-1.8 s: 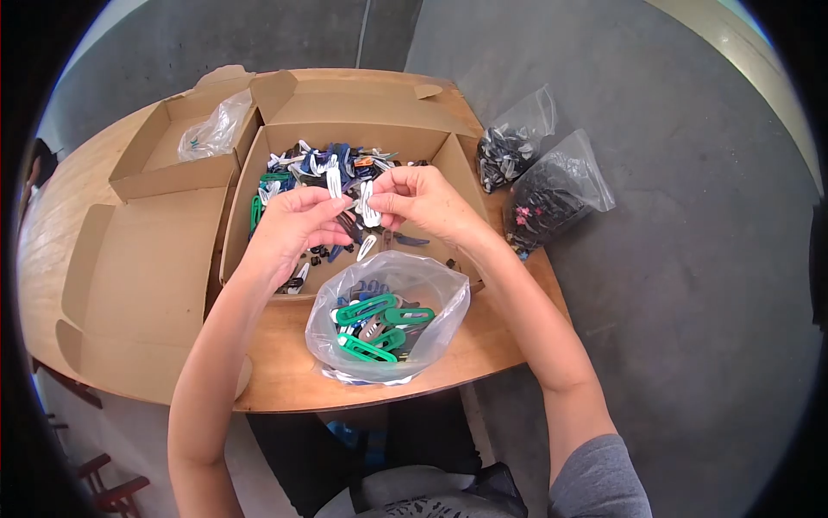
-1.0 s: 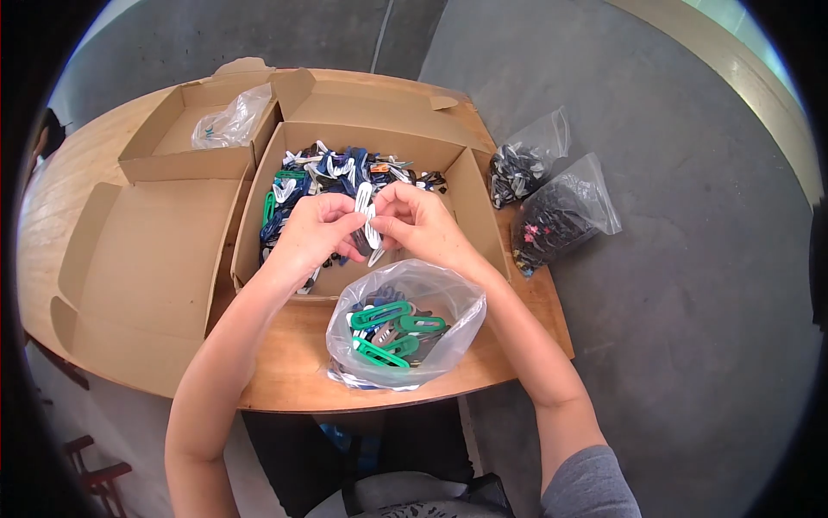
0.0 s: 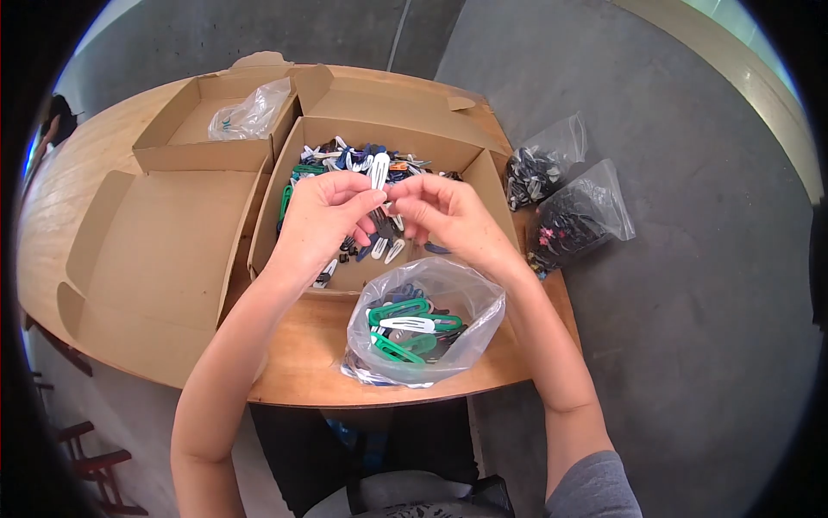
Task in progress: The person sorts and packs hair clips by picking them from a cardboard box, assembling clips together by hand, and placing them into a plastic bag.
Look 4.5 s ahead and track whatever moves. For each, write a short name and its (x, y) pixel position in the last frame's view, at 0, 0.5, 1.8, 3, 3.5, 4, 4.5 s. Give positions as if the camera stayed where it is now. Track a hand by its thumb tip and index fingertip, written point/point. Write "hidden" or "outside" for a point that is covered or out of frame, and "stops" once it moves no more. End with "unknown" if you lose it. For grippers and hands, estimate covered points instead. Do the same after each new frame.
white snap hair clip: (379, 174) (420, 181) hidden (403, 340) stops
dark blue snap hair clip: hidden hidden (426, 204) (494, 184) (442, 327) stops
blue snap hair clip: hidden hidden hidden (387, 194) (430, 174) (430, 304) (430, 304)
left hand: (382, 193)/(383, 194) (413, 208)/(411, 199) (371, 203)/(374, 198) (393, 194)/(386, 190) (415, 196)/(410, 192) (362, 257)/(362, 261) (331, 244)/(330, 239)
right hand: (397, 202)/(389, 203) (436, 185)/(431, 188) (430, 216)/(441, 209) (472, 220)/(464, 206) (439, 200)/(437, 195) (468, 250)/(467, 232) (406, 216)/(414, 198)

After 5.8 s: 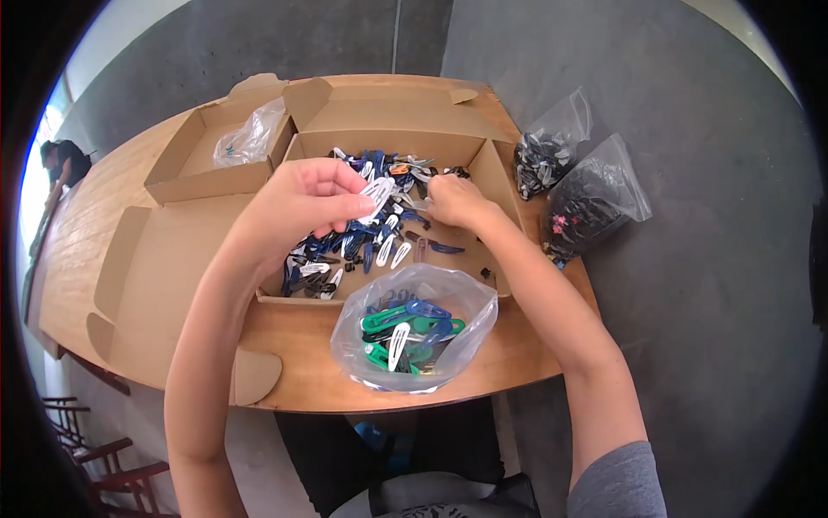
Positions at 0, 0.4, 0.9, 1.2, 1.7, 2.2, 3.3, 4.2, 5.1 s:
white snap hair clip: (378, 198) (388, 293) (445, 324) (436, 322) stops
white snap hair clip: (370, 192) (384, 290) (395, 307) (402, 318) stops
white snap hair clip: hidden (427, 202) (427, 195) (446, 172) (404, 337) (412, 343) stops
left hand: (373, 209)/(363, 203) (377, 305)/(358, 298) (421, 307)/(424, 296) (374, 284)/(351, 272) (353, 293)/(351, 279) (340, 225)/(336, 215) (339, 252)/(333, 235) (342, 234)/(338, 216) (365, 266)/(361, 262)
right hand: (434, 207)/(437, 205) (438, 204)/(440, 198) (445, 197)/(445, 193) (454, 183)/(460, 179) (417, 330)/(412, 315) (454, 180)/(451, 167) (417, 186)/(425, 182) (427, 224)/(435, 213) (408, 185)/(409, 188)

